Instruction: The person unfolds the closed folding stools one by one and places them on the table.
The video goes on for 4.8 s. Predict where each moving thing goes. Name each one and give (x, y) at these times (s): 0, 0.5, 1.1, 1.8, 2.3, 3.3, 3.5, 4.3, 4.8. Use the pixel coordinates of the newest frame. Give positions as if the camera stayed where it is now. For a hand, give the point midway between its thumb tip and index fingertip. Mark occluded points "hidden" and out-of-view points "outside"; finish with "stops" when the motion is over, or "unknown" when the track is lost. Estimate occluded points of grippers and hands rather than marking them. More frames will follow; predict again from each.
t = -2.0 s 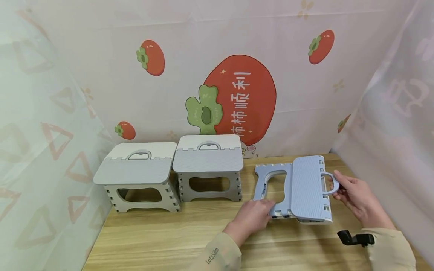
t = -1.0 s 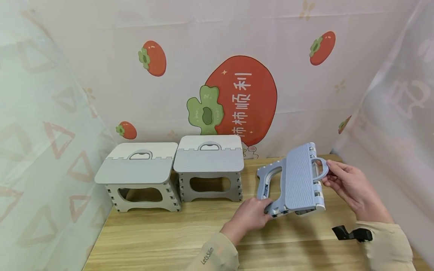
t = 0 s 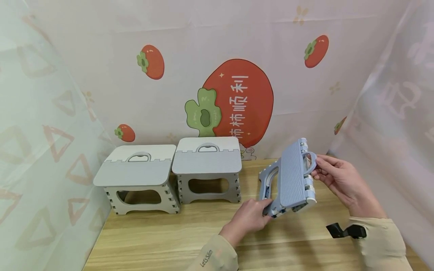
blue and white folding stool: (290, 179) (287, 178) (282, 177) (276, 177) (274, 177) (269, 177) stops
right hand: (313, 161) (307, 157) (297, 155) (287, 176) (279, 198) (265, 204) (266, 204) (267, 204) (270, 206)

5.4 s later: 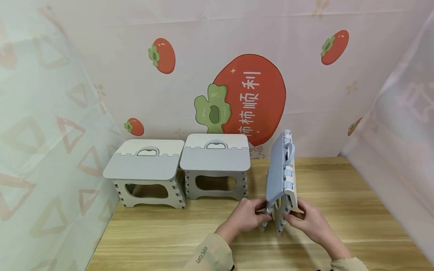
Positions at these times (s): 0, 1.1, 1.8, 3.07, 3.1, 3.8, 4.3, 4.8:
right hand: (282, 209) (288, 209) (291, 209) (295, 210) stops

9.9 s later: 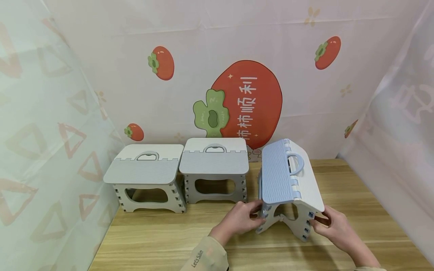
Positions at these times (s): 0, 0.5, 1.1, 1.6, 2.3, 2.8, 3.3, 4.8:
left hand: (264, 215) (264, 215) (264, 214) (264, 214) (264, 215) (264, 214) (264, 214) (267, 187)
right hand: (308, 214) (308, 214) (310, 215) (310, 214) (311, 214) (311, 213) (312, 214) (317, 186)

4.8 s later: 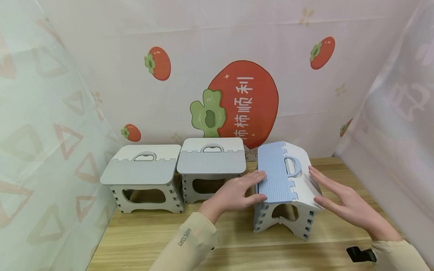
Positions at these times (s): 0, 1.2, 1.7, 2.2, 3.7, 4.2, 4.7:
right hand: (312, 186) (298, 186) (298, 187) (298, 188) (290, 198) (301, 198) (310, 198)

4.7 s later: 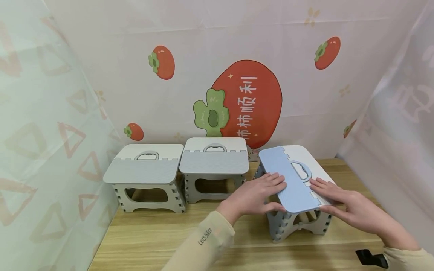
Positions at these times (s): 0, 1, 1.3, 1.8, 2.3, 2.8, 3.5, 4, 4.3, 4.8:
blue and white folding stool: (296, 186) (299, 185) (300, 184) (299, 184) (297, 184) (297, 183) (297, 182) (296, 180) (295, 177) (293, 174)
left hand: (283, 198) (290, 198) (292, 197) (286, 192) (279, 187) (281, 191) (283, 194) (284, 196) unknown
right hand: (314, 199) (306, 203) (303, 202) (303, 201) (307, 200) (310, 199) (315, 198) (314, 194) (315, 191) (316, 185)

